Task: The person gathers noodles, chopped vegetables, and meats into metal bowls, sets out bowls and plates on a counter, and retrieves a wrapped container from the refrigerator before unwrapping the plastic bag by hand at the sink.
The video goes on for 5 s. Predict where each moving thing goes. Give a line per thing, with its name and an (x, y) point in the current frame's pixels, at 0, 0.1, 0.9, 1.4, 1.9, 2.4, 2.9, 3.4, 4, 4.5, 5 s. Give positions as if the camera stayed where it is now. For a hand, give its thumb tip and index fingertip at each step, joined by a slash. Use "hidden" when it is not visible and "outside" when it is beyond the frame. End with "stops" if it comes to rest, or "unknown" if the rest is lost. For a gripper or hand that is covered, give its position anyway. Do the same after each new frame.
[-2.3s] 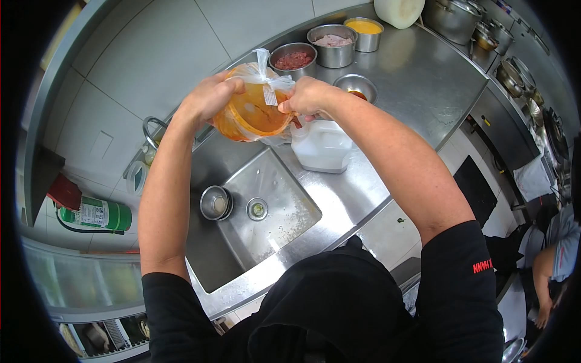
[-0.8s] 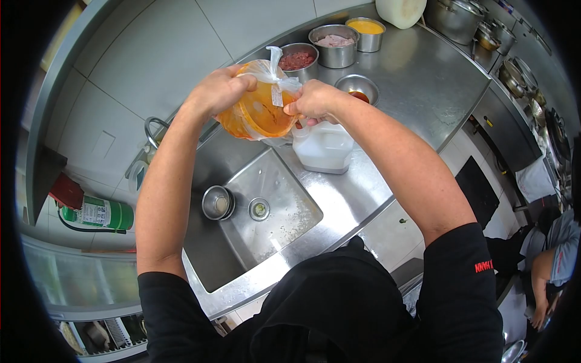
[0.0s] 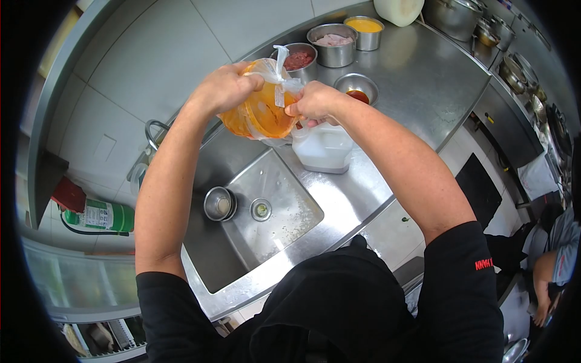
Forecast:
bag-wrapped orange-stained tub with white label: (261, 103) (261, 103) (265, 101) (267, 100) (271, 99) (274, 98) (278, 98) (277, 97) (236, 121) (302, 46) (487, 235)
left hand: (256, 83)/(255, 69) (257, 83)/(255, 69) (265, 78)/(258, 65) (271, 78)/(262, 61) (277, 75)/(269, 57) (284, 75)/(275, 57) (294, 74)/(282, 57) (290, 75)/(280, 57) (211, 133)/(230, 118) (220, 75)/(266, 58) (225, 103)/(228, 99)
right hand: (286, 111)/(292, 112) (286, 111)/(292, 113) (287, 112)/(290, 108) (288, 111)/(291, 110) (289, 109)/(292, 111) (293, 109)/(294, 112) (295, 110)/(297, 113) (295, 110)/(297, 112) (247, 98)/(263, 86) (329, 36)/(325, 38) (500, 242)/(490, 237)

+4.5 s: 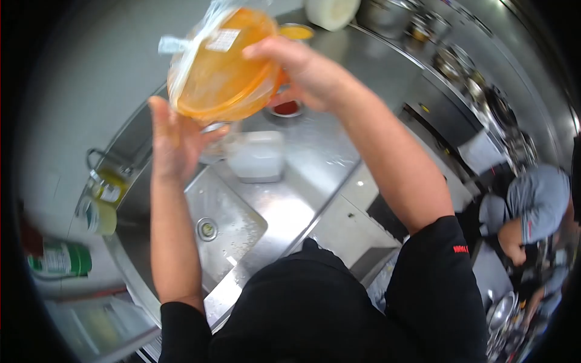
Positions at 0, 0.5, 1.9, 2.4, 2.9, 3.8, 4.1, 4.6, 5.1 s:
bag-wrapped orange-stained tub with white label: (225, 64) (435, 214) hidden hidden hidden hidden hidden hidden hidden
tub of brown sauce in knotted bag: (216, 142) (216, 142) (212, 131) (224, 131) (210, 142) (207, 137) stops
clear outer plastic bag: (212, 151) (212, 151) (173, 139) (187, 137) (175, 158) (182, 157) (190, 146) (190, 153) (191, 155)
white plastic jug: (255, 155) (255, 155) (240, 159) (245, 145) stops
left hand: (150, 100)/(194, 77) (158, 126)/(161, 121) (218, 153)/(213, 149) (208, 135)/(198, 130) (194, 152)/(191, 157) (213, 140)/(210, 135) (209, 132)/(206, 129) (202, 135)/(201, 126) (207, 140)/(203, 129)
right hand: (249, 53)/(248, 52) (451, 218)/(439, 216) (239, 157)/(238, 120) (211, 200)/(209, 163) (205, 185)/(215, 149) (207, 160)/(222, 126) (208, 161)/(220, 128) (208, 145)/(212, 134) (206, 130)/(214, 124)

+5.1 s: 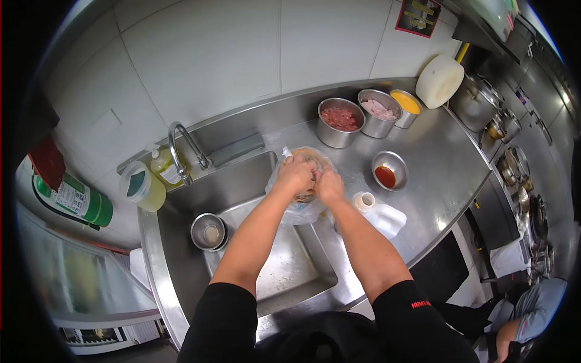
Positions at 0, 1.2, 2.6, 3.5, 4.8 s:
tub of brown sauce in knotted bag: (305, 175) (311, 177) (309, 162) (309, 161) (285, 194)
clear outer plastic bag: (300, 195) (298, 193) (301, 185) (299, 187) (268, 178)
left hand: (314, 182)/(312, 169) (307, 163)/(311, 158) (292, 175)/(289, 169) (297, 188)/(283, 179) (256, 210)/(248, 205)
right hand: (316, 172)/(324, 169) (302, 187)/(306, 179) (313, 180)/(324, 171) (314, 166)/(318, 174) (308, 196)/(306, 195)

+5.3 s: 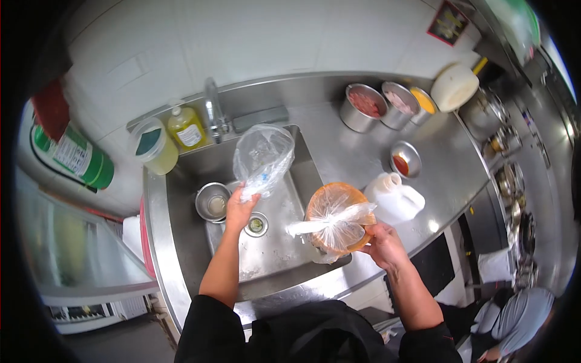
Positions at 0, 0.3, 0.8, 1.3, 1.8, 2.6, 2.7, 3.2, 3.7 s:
tub of brown sauce in knotted bag: (339, 219) (399, 253) (478, 305) (466, 307) (445, 245) (299, 184) (300, 183) stops
clear outer plastic bag: (263, 160) (286, 175) (367, 308) (377, 350) (377, 350) hidden hidden hidden hidden
left hand: (258, 196)/(247, 184) (290, 225)/(287, 210) (399, 318)/(403, 308) (439, 302)/(432, 292) (432, 234)/(430, 233) (279, 188)/(296, 181) (280, 188)/(298, 181) (291, 192)/(304, 184) (288, 190)/(301, 184)
right hand: (367, 226)/(360, 226) (423, 264)/(416, 260) (484, 319)/(481, 317) (471, 319)/(467, 320) (470, 254)/(460, 257) (329, 170)/(325, 166) (334, 175)/(329, 168) (311, 212)/(312, 206) (313, 235)/(312, 226)

